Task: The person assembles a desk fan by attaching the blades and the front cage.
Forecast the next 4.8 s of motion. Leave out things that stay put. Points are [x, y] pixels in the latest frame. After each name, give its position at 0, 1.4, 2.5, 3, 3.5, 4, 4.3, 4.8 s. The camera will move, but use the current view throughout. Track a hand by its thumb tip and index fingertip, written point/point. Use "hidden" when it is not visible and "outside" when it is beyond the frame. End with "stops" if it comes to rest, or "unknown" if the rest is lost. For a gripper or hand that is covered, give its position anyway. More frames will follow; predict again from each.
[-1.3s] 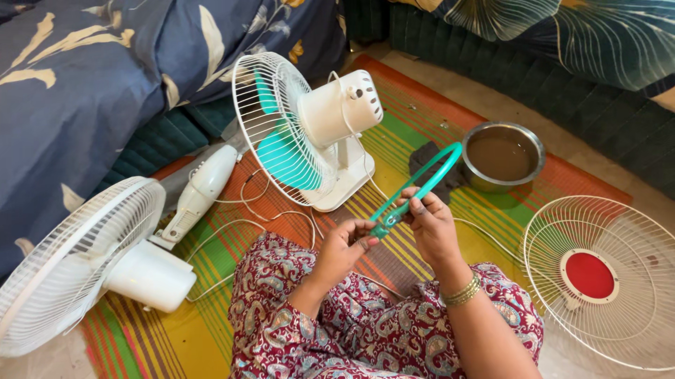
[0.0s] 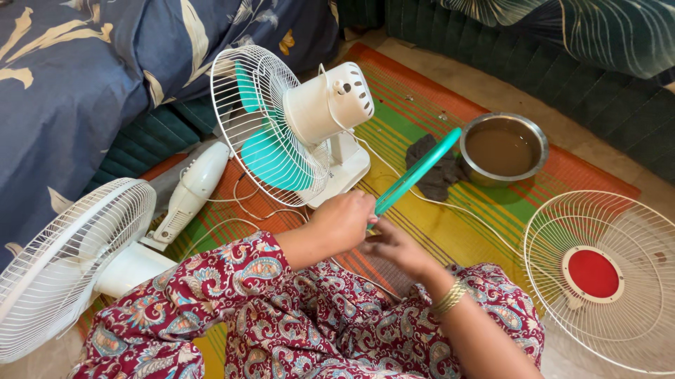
teal plastic fan guard ring: [416, 174] [432, 238] [423, 231] [415, 225] [412, 225] [414, 232] [412, 233] [408, 234]
left hand: [370, 219]/[364, 215] [427, 245]/[422, 240] [407, 242]/[398, 239] [398, 237]/[402, 226] [395, 233]/[404, 217] [407, 236]/[406, 228] [403, 240]/[406, 233] [396, 246]/[405, 234]
right hand: [369, 244]/[360, 225] [448, 255]/[452, 246] [424, 242]/[428, 217] [423, 238]/[429, 211] [418, 236]/[425, 210] [419, 241]/[432, 224] [418, 250]/[421, 226] [412, 249]/[416, 228]

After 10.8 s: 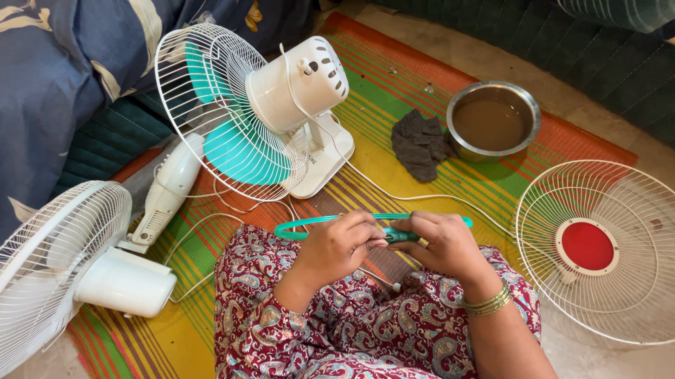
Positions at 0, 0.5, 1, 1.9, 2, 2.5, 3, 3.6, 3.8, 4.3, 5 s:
left hand: [375, 243]/[375, 237] [381, 241]/[376, 231] [381, 238]/[378, 227] [376, 240]/[383, 225] [377, 241]/[383, 226] [379, 238]/[380, 227] [382, 237]/[379, 228] [380, 237]/[377, 227] [379, 239]/[378, 232] [380, 244]/[382, 234] [383, 244]/[378, 238]

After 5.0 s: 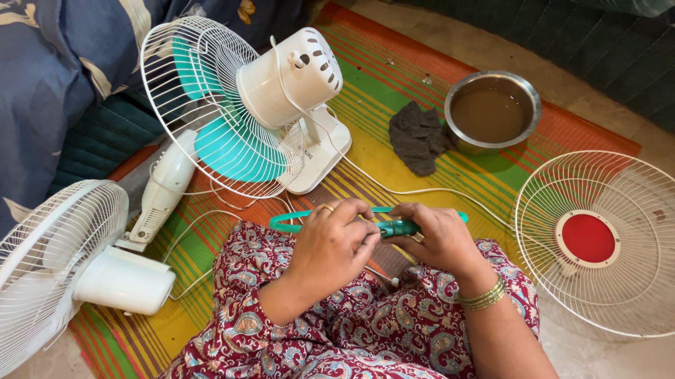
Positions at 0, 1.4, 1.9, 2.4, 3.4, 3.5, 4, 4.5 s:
teal plastic fan guard ring: [380, 222] [370, 229] [363, 236] [353, 231] [481, 209] [505, 206] [496, 196] [426, 199]
white desk fan with teal blades: [251, 105] [251, 105] [251, 105] [251, 105] [288, 108] [292, 105] [299, 105] [294, 121]
left hand: [376, 239]/[371, 233] [367, 242]/[364, 230] [359, 246]/[356, 237] [323, 236]/[327, 225] [303, 187]/[298, 182] [302, 185]/[298, 181] [298, 165]/[289, 162] [303, 162]/[285, 158]
right hand: [389, 242]/[397, 213] [380, 239]/[392, 213] [373, 249]/[384, 218] [382, 243]/[392, 219] [496, 165]/[477, 162] [509, 163]/[482, 164] [500, 152]/[477, 159] [480, 144]/[463, 155]

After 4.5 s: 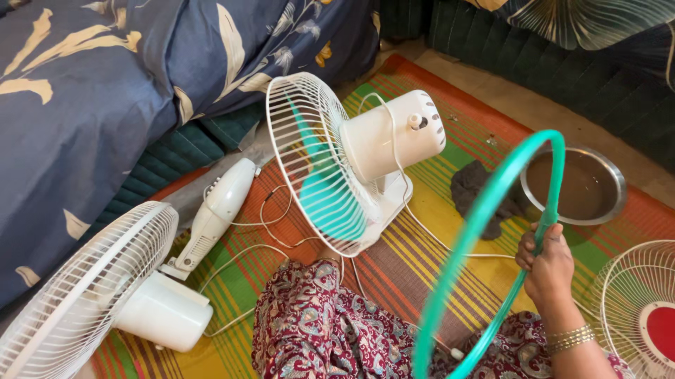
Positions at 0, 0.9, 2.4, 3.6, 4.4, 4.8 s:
teal plastic fan guard ring: [490, 268] [468, 264] [488, 246] [413, 209] stops
white desk fan with teal blades: [346, 160] [373, 164] [419, 177] stops
left hand: [349, 202]/[329, 194] [365, 226]/[333, 226] [378, 237]/[389, 263] [340, 215]/[344, 212] [336, 217]/[342, 210] [336, 215]/[344, 215]
right hand: [560, 224]/[536, 229] [567, 236]/[539, 235] [585, 251]/[555, 243] [509, 237]/[515, 231] [516, 236]/[517, 235] [516, 236]/[517, 232]

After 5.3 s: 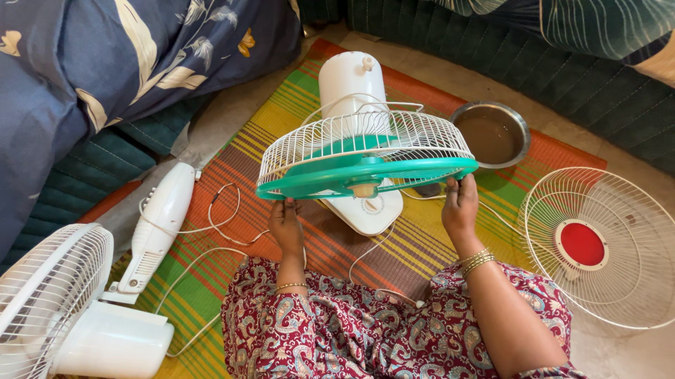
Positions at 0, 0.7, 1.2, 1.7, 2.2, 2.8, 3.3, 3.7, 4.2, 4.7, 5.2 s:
teal plastic fan guard ring: [366, 177] [365, 173] [365, 174] [370, 174] [369, 175] [372, 171] [372, 172] [371, 177] [372, 183] [371, 192] [369, 182]
left hand: [289, 196]/[297, 196] [272, 197]/[277, 191] [260, 194]/[252, 179] [262, 197]/[260, 185] [264, 195]/[258, 181] [284, 200]/[285, 190] [318, 199]/[318, 193] [344, 196]/[343, 192] [343, 196]/[341, 191] [331, 194]/[331, 194] [332, 200]/[328, 194]
right hand: [453, 179]/[451, 180] [457, 174]/[456, 168] [466, 166]/[469, 160] [471, 166]/[477, 163] [469, 167]/[474, 163] [465, 173]/[466, 171] [463, 173]/[462, 172] [462, 170]/[461, 175] [462, 171]/[458, 170] [461, 166]/[459, 160] [459, 163]/[458, 169]

